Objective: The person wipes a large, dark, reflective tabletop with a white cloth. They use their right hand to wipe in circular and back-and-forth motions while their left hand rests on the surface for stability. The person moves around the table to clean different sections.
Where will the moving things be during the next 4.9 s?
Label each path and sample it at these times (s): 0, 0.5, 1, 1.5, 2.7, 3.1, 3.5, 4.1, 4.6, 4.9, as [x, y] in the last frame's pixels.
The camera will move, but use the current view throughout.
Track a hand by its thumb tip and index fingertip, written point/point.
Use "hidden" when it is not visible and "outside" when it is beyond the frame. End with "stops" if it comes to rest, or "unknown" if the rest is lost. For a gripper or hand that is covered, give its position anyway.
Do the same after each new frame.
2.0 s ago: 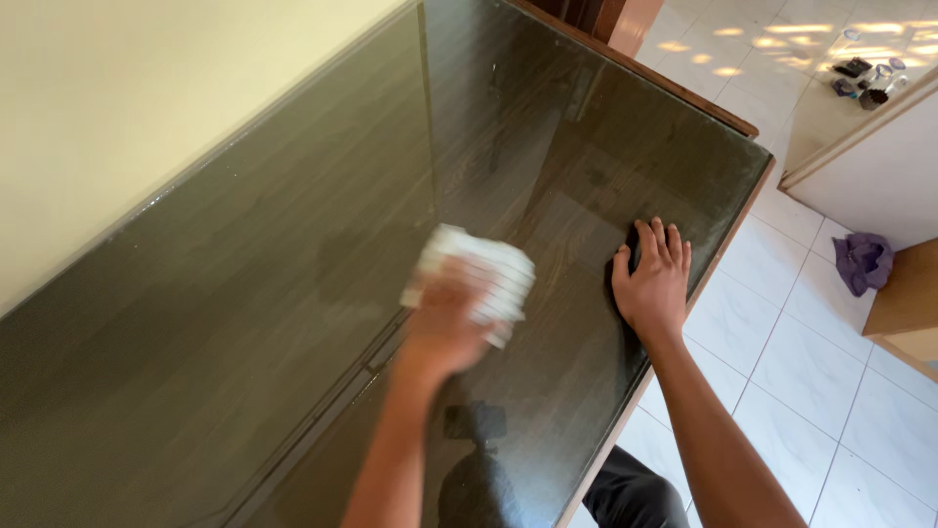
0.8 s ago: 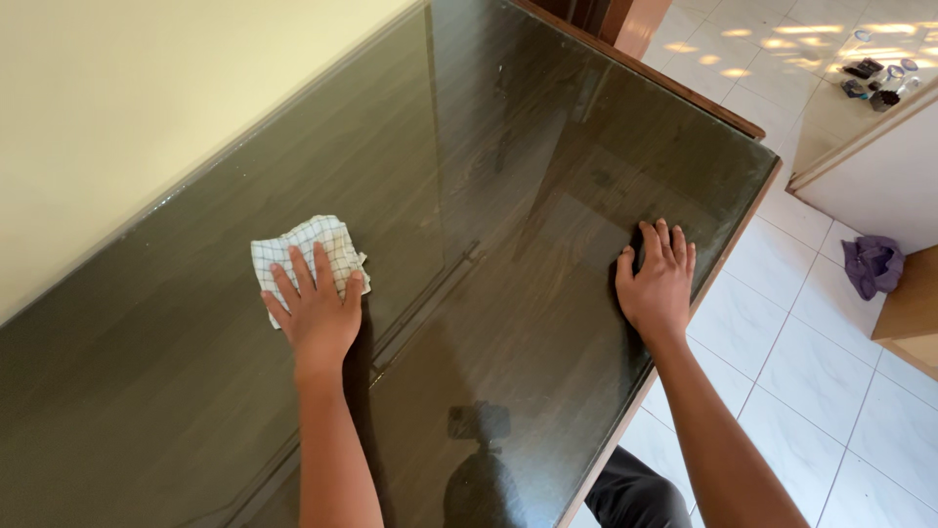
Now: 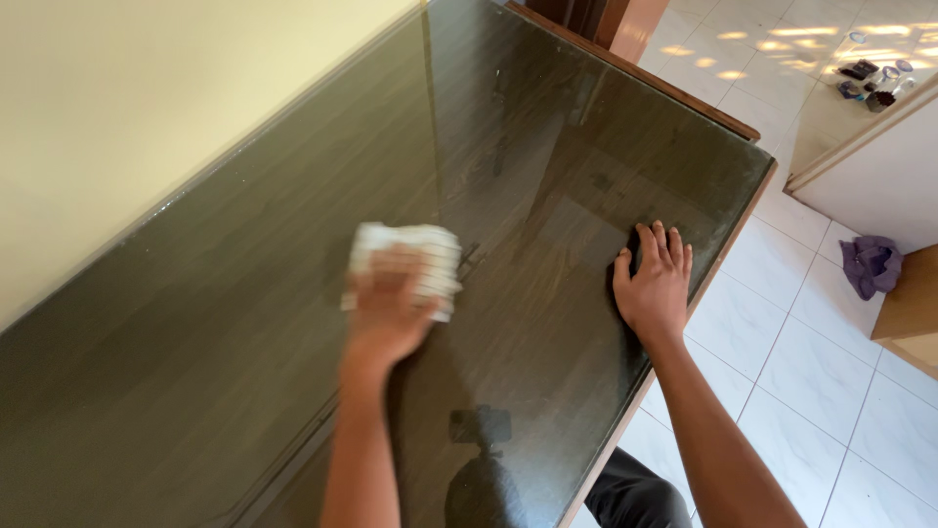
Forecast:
white checkered cloth: [403, 271] [462, 278] [329, 269] [547, 314] [362, 253] [400, 257] [531, 308] [471, 210] [567, 284] [566, 262]
left hand: [440, 299]/[417, 251] [492, 313]/[476, 262] [385, 278]/[348, 242] [570, 358]/[570, 300] [404, 280]/[374, 241] [433, 285]/[413, 240] [553, 351]/[545, 295] [518, 244]/[495, 202] [583, 311]/[561, 275] [558, 361]/[499, 342]
right hand: [627, 251]/[643, 227] [624, 251]/[640, 226] [626, 254]/[642, 230] [625, 250]/[642, 226] [623, 249]/[639, 225] [619, 246]/[636, 222] [623, 251]/[640, 223] [636, 248]/[646, 225] [608, 269]/[624, 228] [589, 306]/[563, 271]

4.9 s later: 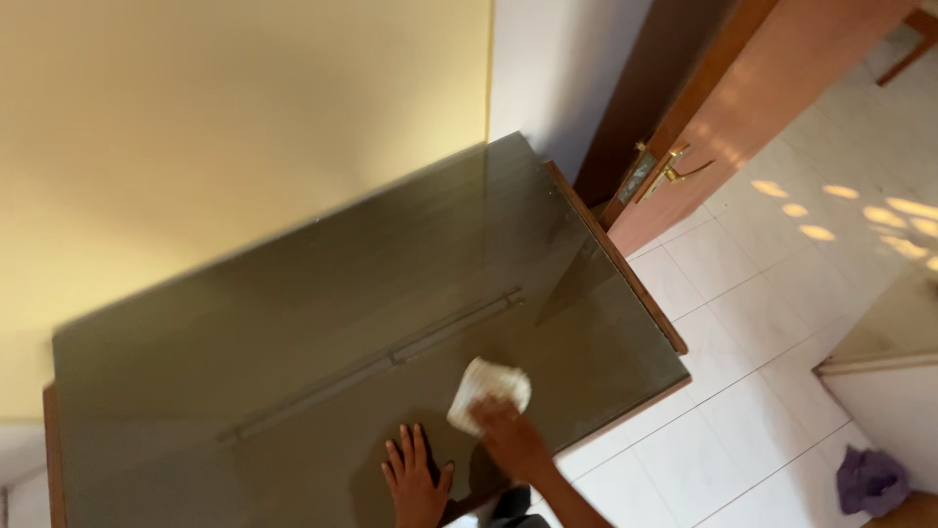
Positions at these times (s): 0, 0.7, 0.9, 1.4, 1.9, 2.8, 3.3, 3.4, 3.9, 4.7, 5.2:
white checkered cloth: [490, 396] [487, 435] [514, 413] [600, 346] [609, 303] [603, 260] [508, 351] [515, 287] hidden hidden [604, 279]
left hand: [449, 466]/[417, 430] [453, 491]/[418, 447] [456, 491]/[421, 449] [462, 476]/[418, 445] [532, 442]/[480, 423] [517, 415]/[457, 399] [514, 433]/[463, 395] [513, 438]/[462, 397] [517, 435]/[454, 403] [509, 439]/[442, 418] [506, 431]/[450, 416]
right hand: [490, 437]/[484, 401] [482, 467]/[474, 433] [521, 443]/[503, 420] [578, 388]/[570, 353] [598, 336]/[579, 317] [600, 288]/[585, 270] [528, 364]/[504, 361] [537, 309]/[516, 297] unknown

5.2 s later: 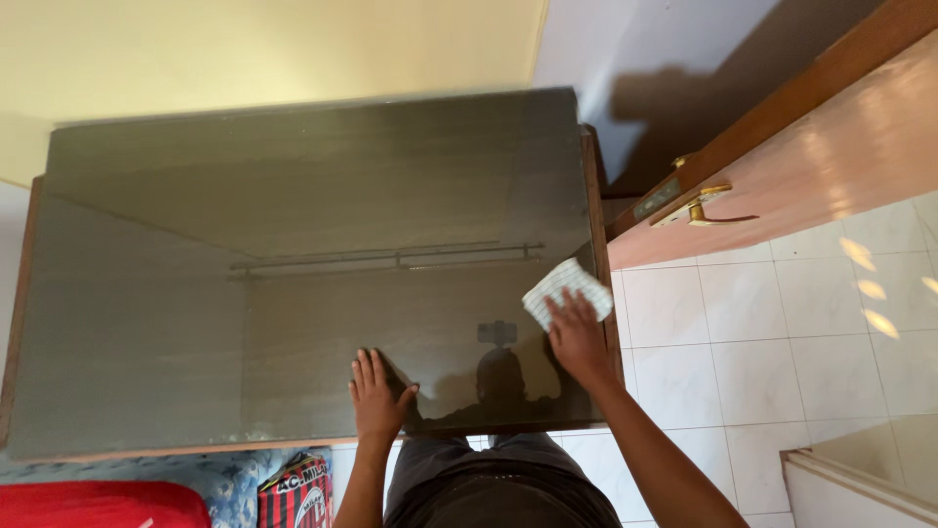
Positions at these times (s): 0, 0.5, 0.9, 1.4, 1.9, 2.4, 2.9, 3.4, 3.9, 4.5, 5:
white checkered cloth: [567, 296] [546, 306] [411, 328] [333, 415] [502, 399] [558, 401] [573, 345] [533, 323] [539, 244] [438, 297] [512, 287]
left hand: [413, 385]/[370, 351] [358, 399]/[340, 368] [267, 447]/[253, 423] [275, 439]/[271, 412] [372, 418]/[372, 389] [432, 412]/[423, 378] [477, 361]/[448, 321] [453, 336]/[420, 303] [438, 362]/[396, 314] stops
right hand: [552, 324]/[546, 298] [532, 332]/[540, 302] [385, 349]/[400, 321] [342, 445]/[317, 425] [490, 429]/[488, 398] [562, 432]/[543, 397] [573, 377]/[559, 345] [516, 344]/[518, 311] [525, 263]/[527, 228] [440, 323]/[426, 293] [497, 315]/[491, 290]

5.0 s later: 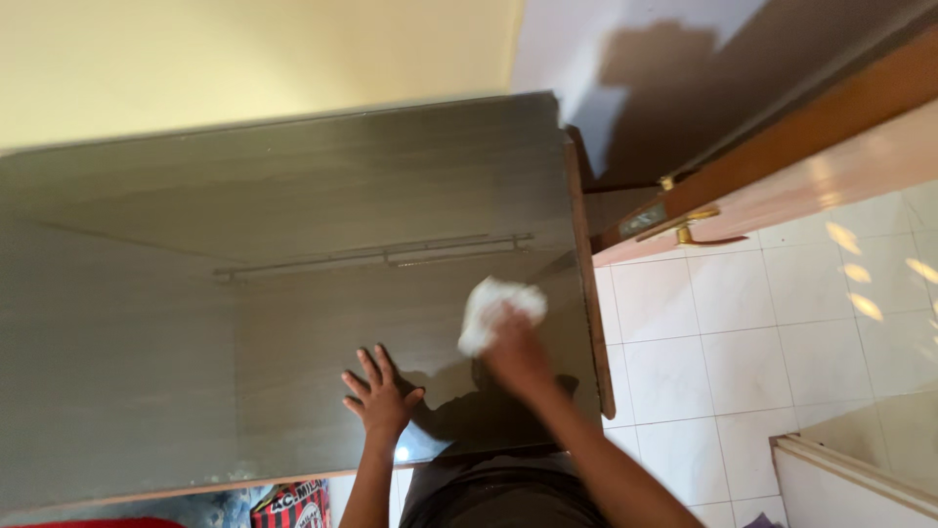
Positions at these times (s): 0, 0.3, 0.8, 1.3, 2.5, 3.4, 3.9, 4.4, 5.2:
white checkered cloth: [501, 315] [479, 384] [549, 325] [516, 176] [547, 306] [535, 140] [545, 326] [535, 200] [526, 175]
left hand: [422, 393]/[377, 348] [410, 358]/[382, 336] [457, 285]/[443, 255] [451, 276]/[437, 246] stops
right hand: [486, 347]/[479, 320] [479, 413]/[465, 380] [531, 343]/[544, 307] [500, 198]/[511, 163] [527, 323]/[543, 288] [518, 157]/[536, 126] [524, 342]/[540, 307] [515, 219]/[530, 184] [509, 195]/[521, 161]

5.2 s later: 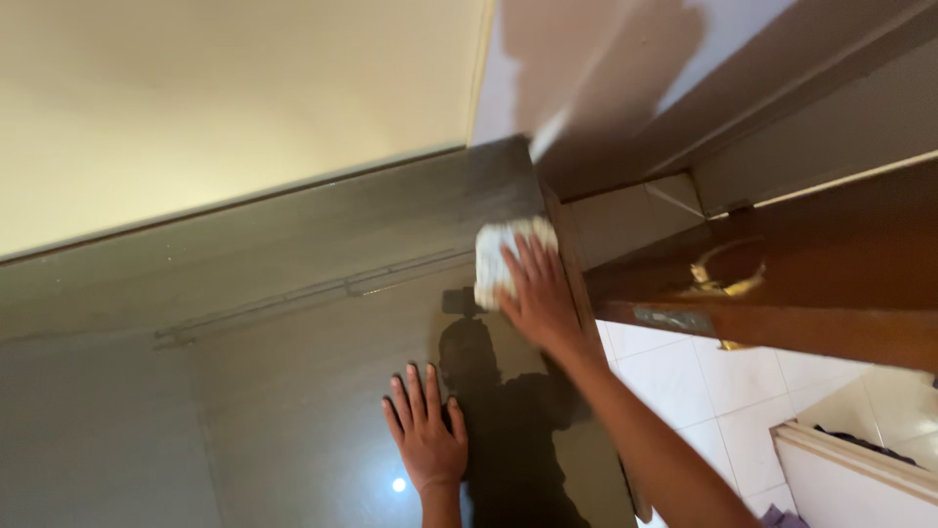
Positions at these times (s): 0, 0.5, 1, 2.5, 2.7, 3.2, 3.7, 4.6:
white checkered cloth: [516, 263] [556, 436] [509, 175] [500, 172] [505, 188] [584, 436] [563, 484] [585, 512]
right hand: [499, 290]/[506, 246] [535, 462]/[545, 416] [494, 201]/[500, 159] [485, 196]/[489, 154] [488, 219]/[495, 175] [560, 463]/[569, 415] [629, 505]/[623, 465] [641, 506]/[630, 472]

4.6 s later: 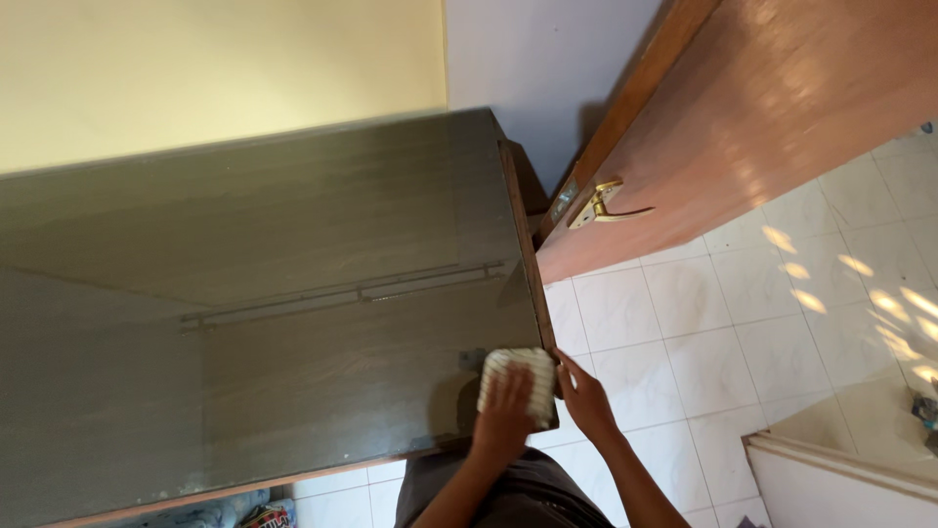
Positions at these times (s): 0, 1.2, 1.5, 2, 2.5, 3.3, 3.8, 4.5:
white checkered cloth: [517, 387] [214, 405] [205, 365] [431, 337] [298, 438] [449, 406] [237, 416] [456, 346]
left hand: [524, 414]/[520, 372] [253, 404]/[206, 392] [246, 356]/[200, 349] [454, 362]/[431, 325] [340, 436]/[297, 420] [472, 430]/[452, 394] [275, 402]/[230, 397] [467, 384]/[452, 344]
right hand: [558, 370]/[555, 351] [506, 426]/[523, 350] [501, 427]/[524, 367] [528, 410]/[534, 377] [545, 421]/[555, 351] [553, 403]/[554, 352] [546, 428]/[562, 362] [544, 426]/[563, 357]

